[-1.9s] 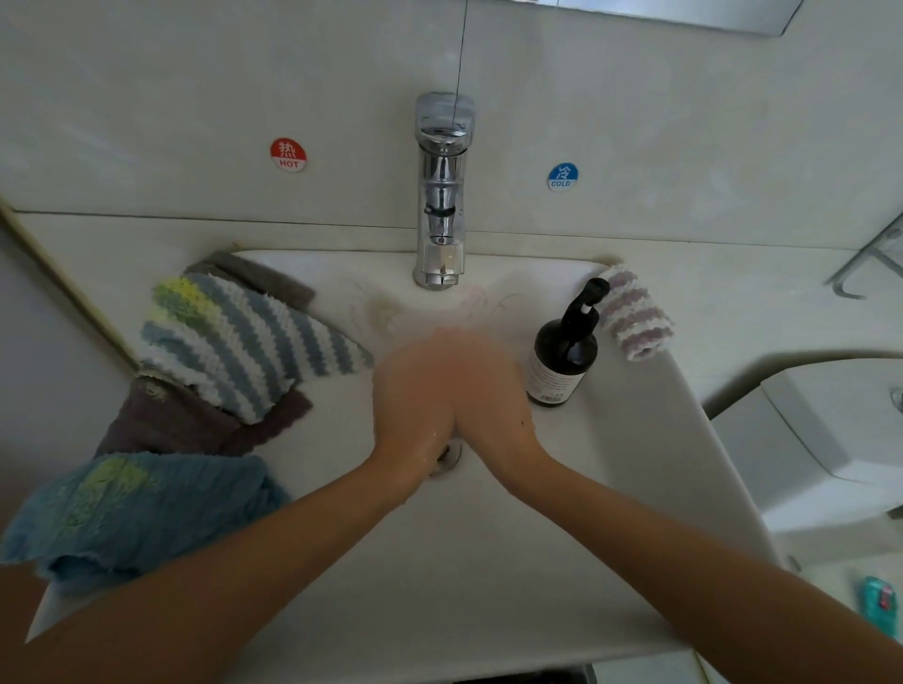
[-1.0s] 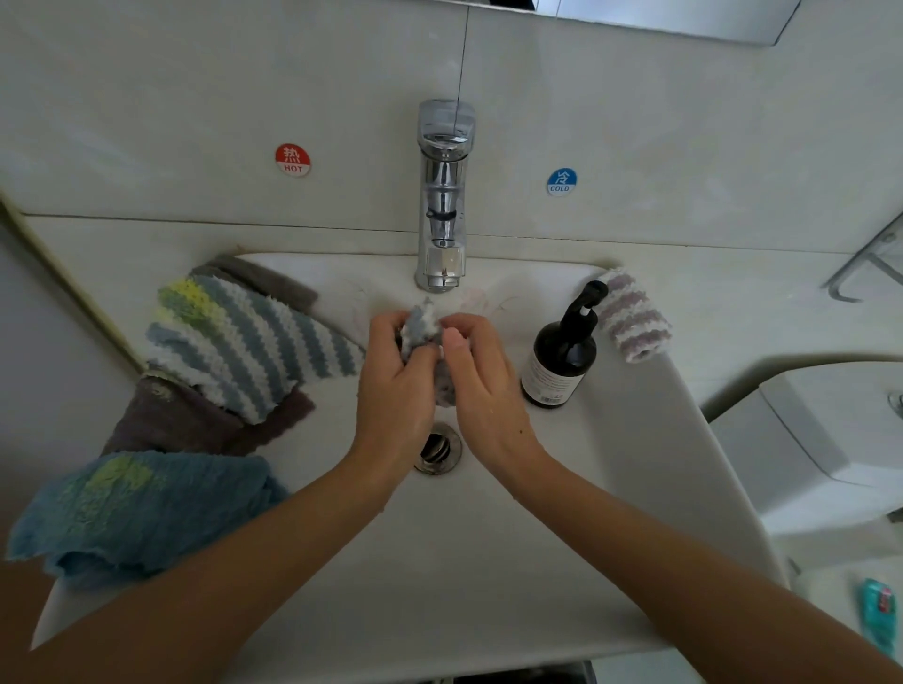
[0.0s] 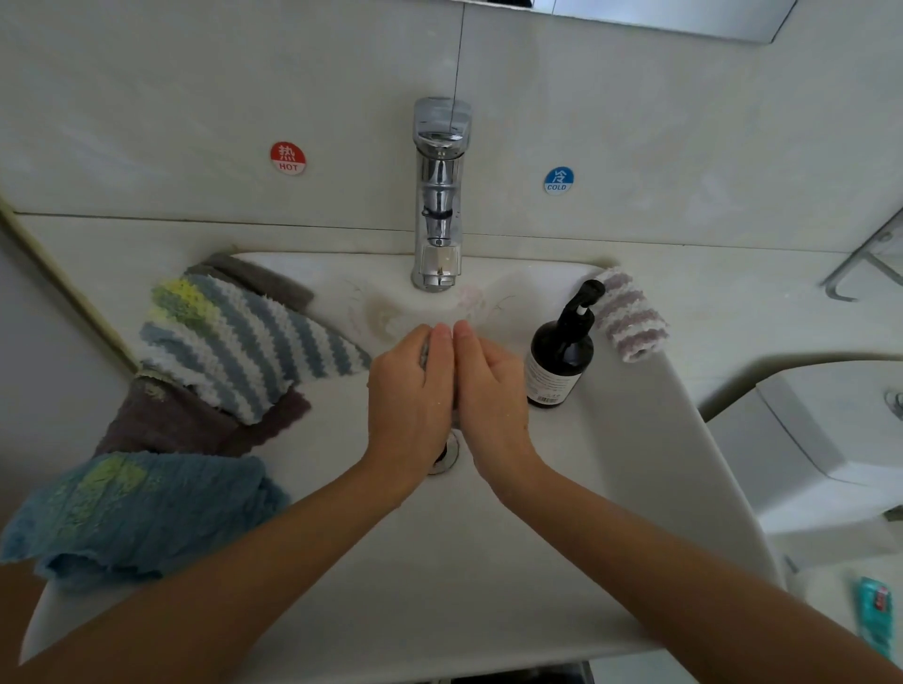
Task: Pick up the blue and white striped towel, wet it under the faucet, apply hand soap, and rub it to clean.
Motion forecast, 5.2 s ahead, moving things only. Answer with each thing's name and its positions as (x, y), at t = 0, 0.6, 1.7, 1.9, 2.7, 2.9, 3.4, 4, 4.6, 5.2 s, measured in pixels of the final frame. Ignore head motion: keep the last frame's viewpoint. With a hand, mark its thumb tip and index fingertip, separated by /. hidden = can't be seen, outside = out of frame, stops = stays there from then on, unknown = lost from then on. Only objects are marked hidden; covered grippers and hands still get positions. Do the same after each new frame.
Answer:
blue and white striped towel: (429, 355) (459, 359) (474, 362) (460, 363) (466, 337) (470, 317) (450, 326) (448, 344) (424, 320) (439, 325)
left hand: (443, 320)/(458, 364) (444, 313)/(451, 328) (466, 339)/(460, 352) (443, 309)/(411, 349) (399, 324)/(382, 291) (367, 318)/(369, 263) (362, 279)/(364, 246) (331, 224)/(352, 202) (299, 188)/(324, 156) (313, 249)/(340, 218)
right hand: (456, 322)/(431, 370) (461, 318)/(451, 339) (494, 300)/(506, 346) (501, 295)/(497, 337) (546, 234)/(557, 259) (574, 222)/(588, 250) (567, 230)/(610, 276) (545, 289)/(538, 217) (562, 246)/(553, 194) (560, 271)/(557, 231)

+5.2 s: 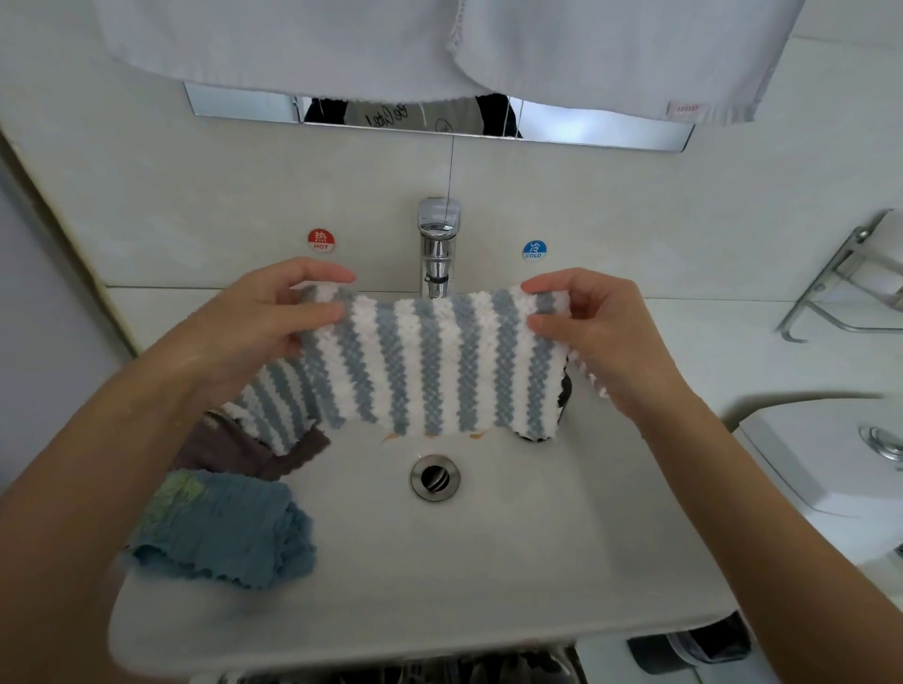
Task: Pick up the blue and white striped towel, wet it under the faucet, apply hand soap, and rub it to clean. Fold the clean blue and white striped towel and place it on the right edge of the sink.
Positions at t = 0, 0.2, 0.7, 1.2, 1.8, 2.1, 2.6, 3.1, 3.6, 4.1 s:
blue and white striped towel: (437, 362) (436, 350) (433, 362) (446, 372) (502, 400) (517, 404) (557, 394) (555, 411) (625, 430) (649, 378)
left hand: (345, 309)/(365, 287) (324, 291)/(353, 271) (359, 335)/(357, 311) (383, 335)/(375, 341) (513, 390)/(509, 349) (519, 388)/(518, 351) (507, 382)/(546, 349) (538, 361)/(540, 371) (591, 412)/(581, 343) (630, 386)/(621, 340)
right hand: (527, 320)/(521, 292) (533, 313)/(532, 294) (533, 317)/(536, 319) (554, 318)/(566, 340) (511, 348)/(505, 363) (536, 347)/(527, 360) (566, 361)/(553, 352) (588, 363)/(570, 359) (659, 395)/(636, 361) (649, 370)/(659, 342)

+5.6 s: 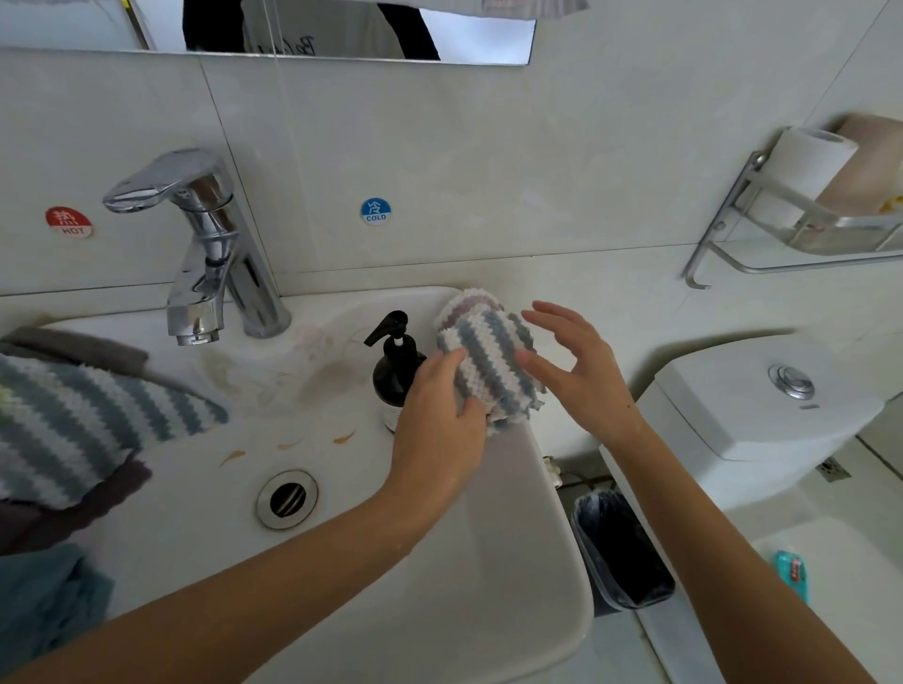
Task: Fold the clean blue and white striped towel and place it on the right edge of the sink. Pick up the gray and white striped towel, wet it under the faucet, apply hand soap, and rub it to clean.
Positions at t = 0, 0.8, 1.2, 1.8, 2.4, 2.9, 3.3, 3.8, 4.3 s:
blue and white striped towel: (490, 362) (489, 354) (454, 358) stops
gray and white striped towel with yellow stain: (78, 423) (78, 423) (78, 423) (78, 423) (85, 419) (95, 405) (239, 473) (266, 456) (240, 450)
left hand: (474, 388)/(473, 340) (497, 382)/(494, 326) (393, 435)/(422, 406) (72, 370)/(83, 352) outside (38, 360)/(47, 340) (218, 427)/(243, 391) (240, 416)/(255, 359) (251, 377)/(264, 359)
right hand: (513, 350)/(517, 311) (501, 365)/(499, 327) (400, 392)/(375, 377) (237, 460)/(231, 451) (224, 485)/(219, 465) (230, 457)/(222, 424) (251, 430)/(248, 402) (267, 409)/(235, 387) (267, 417)/(235, 386)

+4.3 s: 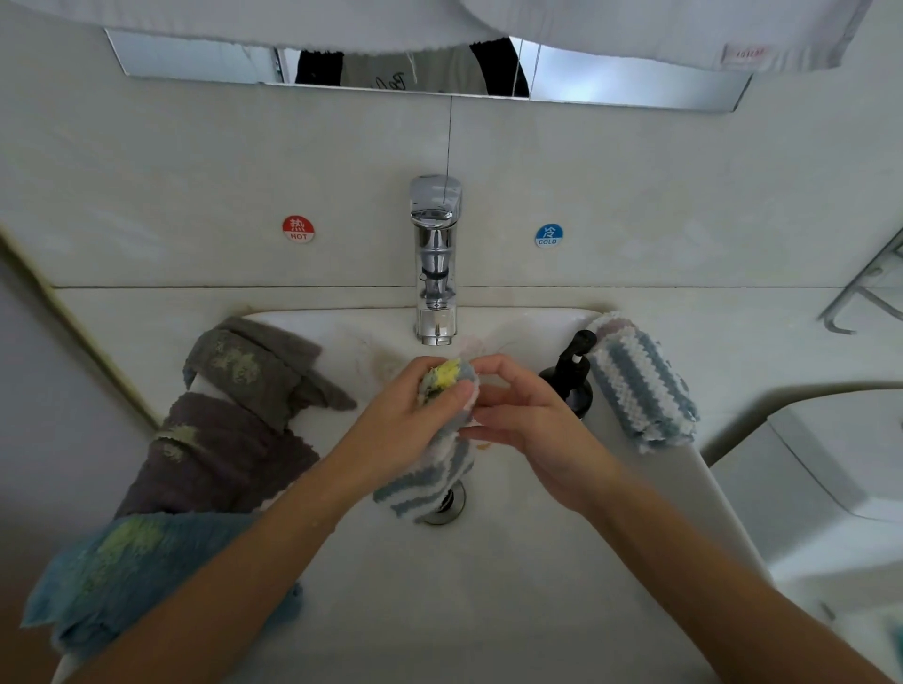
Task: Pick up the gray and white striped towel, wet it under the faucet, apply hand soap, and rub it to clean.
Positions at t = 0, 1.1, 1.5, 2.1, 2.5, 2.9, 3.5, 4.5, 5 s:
gray and white striped towel with yellow stain: (437, 444) (419, 445) (421, 448) (418, 451) (406, 470) (416, 467) (537, 450) (545, 453) (550, 463)
left hand: (471, 379)/(473, 364) (459, 383)/(451, 383) (453, 382)/(447, 383) (453, 389)/(448, 387) (455, 411)/(434, 416) (455, 412)/(452, 402) (568, 388)/(546, 363) (577, 392)/(559, 368) (585, 392)/(565, 371)
right hand: (471, 416)/(452, 385) (421, 202)/(412, 191) (425, 193)/(412, 194) (427, 172)/(415, 188) (430, 171)/(412, 187) (432, 227)/(422, 201) (554, 387)/(562, 324) (552, 399)/(556, 336) (552, 391)/(555, 336)

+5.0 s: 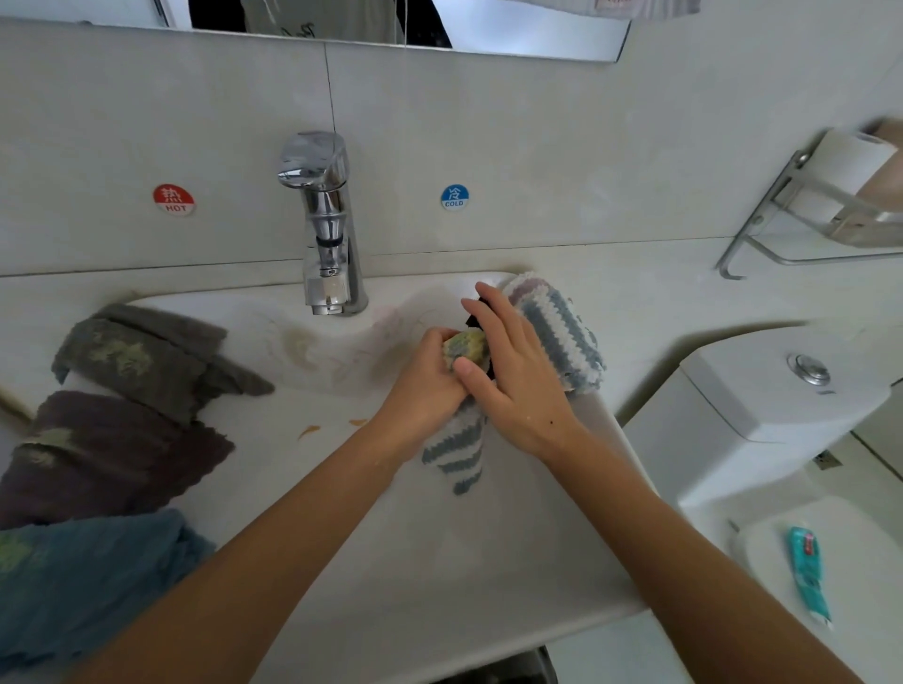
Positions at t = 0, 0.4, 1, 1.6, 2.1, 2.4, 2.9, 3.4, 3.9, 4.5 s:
gray and white striped towel with yellow stain: (460, 423) (466, 420) (438, 408) (352, 378) (364, 405) (374, 388) (374, 402) (373, 387) (376, 449) (371, 360)
left hand: (492, 351)/(475, 333) (496, 351)/(475, 323) (470, 372)/(453, 316) (357, 377)/(351, 319) (363, 381)/(354, 329) (359, 366)/(328, 345) (357, 370)/(331, 346) (361, 348)/(357, 376) (356, 348)/(364, 383) (364, 363)/(374, 401)
right hand: (457, 353)/(462, 298) (453, 355)/(457, 304) (461, 348)/(467, 294) (384, 347)/(388, 304) (363, 396)/(378, 407) (377, 386)/(393, 405) (384, 365)/(395, 377) (387, 304)/(364, 343) (373, 351)/(361, 382) (375, 336)/(375, 373)

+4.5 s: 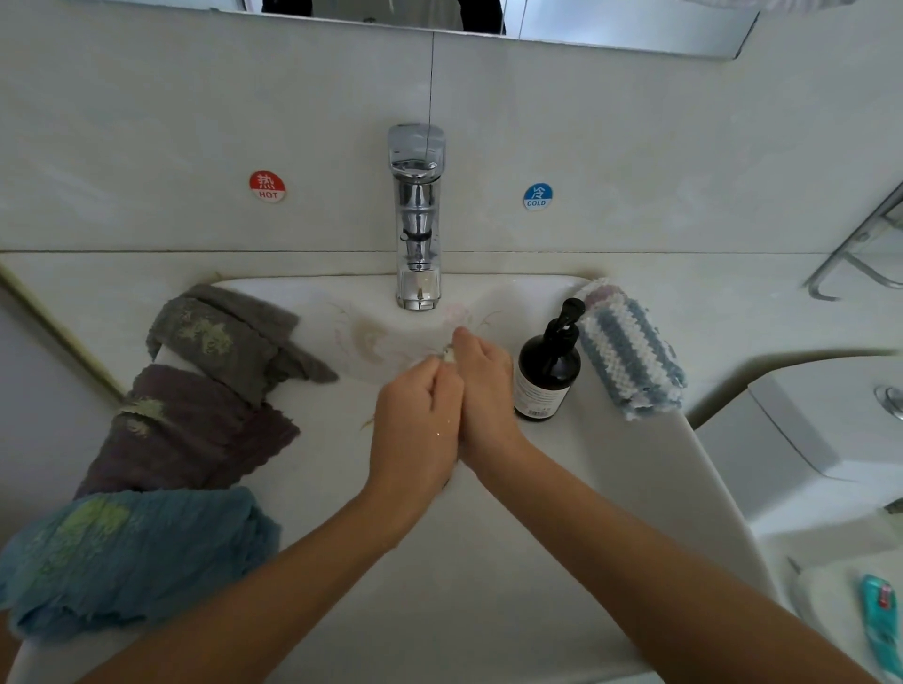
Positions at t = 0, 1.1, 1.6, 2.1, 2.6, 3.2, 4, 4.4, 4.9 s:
gray and white striped towel with yellow stain: (450, 358) (427, 371) (418, 379) (426, 362) (446, 392) (441, 387) (435, 379) (429, 354) (433, 377)
left hand: (446, 361)/(451, 401) (378, 363)/(367, 347) (362, 356)/(381, 367) (399, 319)/(387, 355) (426, 324)/(434, 367) (432, 345)/(448, 380) (415, 342)/(427, 373) (420, 353)/(439, 389) (413, 346)/(416, 380)
right hand: (452, 334)/(454, 372) (437, 381)/(448, 344) (453, 391)/(439, 383) (450, 314)/(426, 333) (441, 327)/(448, 373) (447, 353)/(452, 377) (435, 365)/(444, 392) (433, 348)/(449, 373) (432, 373)/(443, 400)

